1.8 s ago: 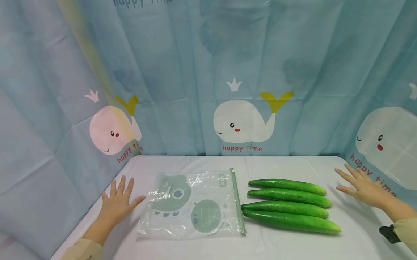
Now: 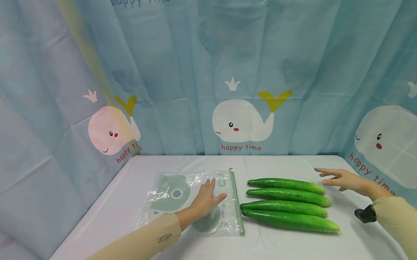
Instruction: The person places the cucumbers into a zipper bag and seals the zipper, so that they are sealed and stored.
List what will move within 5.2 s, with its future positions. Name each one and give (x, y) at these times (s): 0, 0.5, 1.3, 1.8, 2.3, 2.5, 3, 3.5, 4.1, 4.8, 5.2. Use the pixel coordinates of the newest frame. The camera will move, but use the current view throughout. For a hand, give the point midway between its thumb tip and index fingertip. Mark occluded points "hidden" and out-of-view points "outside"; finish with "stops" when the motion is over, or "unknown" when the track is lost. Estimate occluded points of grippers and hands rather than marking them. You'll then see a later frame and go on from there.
green cucumber: (287, 185) (287, 185) (287, 185) (286, 184) (286, 184) (286, 183) (288, 176) (278, 176) (265, 172) (251, 174) (245, 175)
left hand: (216, 188) (232, 187) (233, 189) (226, 191) (221, 193) (222, 192) stops
right hand: (316, 177) (315, 181) (311, 185) (311, 188) unknown

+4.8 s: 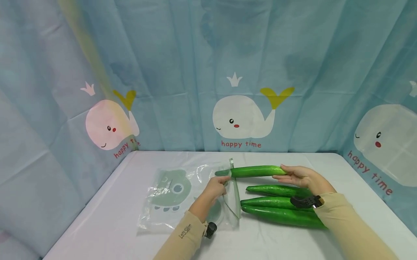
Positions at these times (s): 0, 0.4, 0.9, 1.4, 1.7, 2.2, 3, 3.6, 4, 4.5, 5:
green cucumber: (251, 171) (246, 172) (238, 172) (233, 172) (232, 172) (229, 172) (222, 172) (217, 171) (212, 172) (207, 172) (201, 172)
right hand: (277, 167) (271, 168) (263, 169) (259, 169) (256, 169) (253, 169) (245, 170) (241, 171) (236, 171) (234, 172) (229, 169)

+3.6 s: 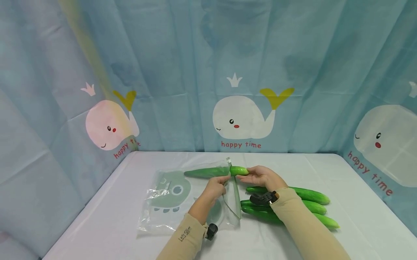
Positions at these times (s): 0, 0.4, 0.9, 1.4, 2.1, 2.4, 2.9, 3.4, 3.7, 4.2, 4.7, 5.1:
green cucumber: (217, 172) (212, 172) (207, 172) (201, 172) (197, 173) stops
right hand: (241, 171) (236, 171) (234, 173) (229, 170) (230, 169) (240, 167) (266, 161) (287, 170) (297, 176) (305, 189) (306, 195) (306, 196)

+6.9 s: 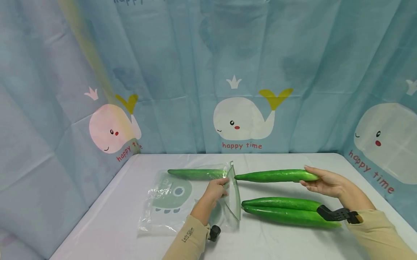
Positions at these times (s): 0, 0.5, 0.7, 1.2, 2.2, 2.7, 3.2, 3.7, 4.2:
green cucumber: (277, 176) (269, 178) (264, 179) (255, 179) (244, 182) (235, 181) (227, 182) (221, 182) (215, 181)
right hand: (302, 170) (292, 171) (288, 172) (278, 173) (266, 179) (260, 180) (253, 184) (247, 184) (242, 184)

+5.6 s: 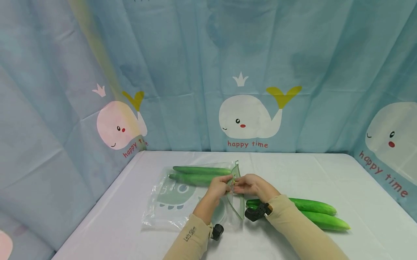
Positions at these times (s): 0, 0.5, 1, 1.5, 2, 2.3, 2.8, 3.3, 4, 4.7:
green cucumber: (297, 204) (297, 204) (297, 204) (297, 204) (297, 204) (297, 203) (298, 203) (295, 203) (301, 186) (296, 174)
right hand: (232, 183) (238, 183) (264, 177) (293, 180) (310, 199) (311, 205) (309, 208) (310, 209) (314, 191) (315, 177)

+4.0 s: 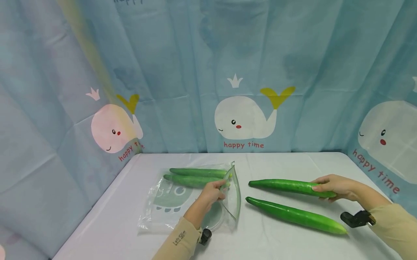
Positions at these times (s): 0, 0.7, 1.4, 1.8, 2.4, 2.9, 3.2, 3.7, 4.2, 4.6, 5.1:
green cucumber: (293, 186) (286, 174) (274, 187) (269, 188) (258, 190) (253, 192) (248, 193) (238, 192) (229, 193) (223, 194) (214, 195)
right hand: (310, 190) (310, 176) (299, 180) (292, 181) (280, 182) (274, 182) (269, 183) (264, 184) (260, 187) (252, 189) (246, 193)

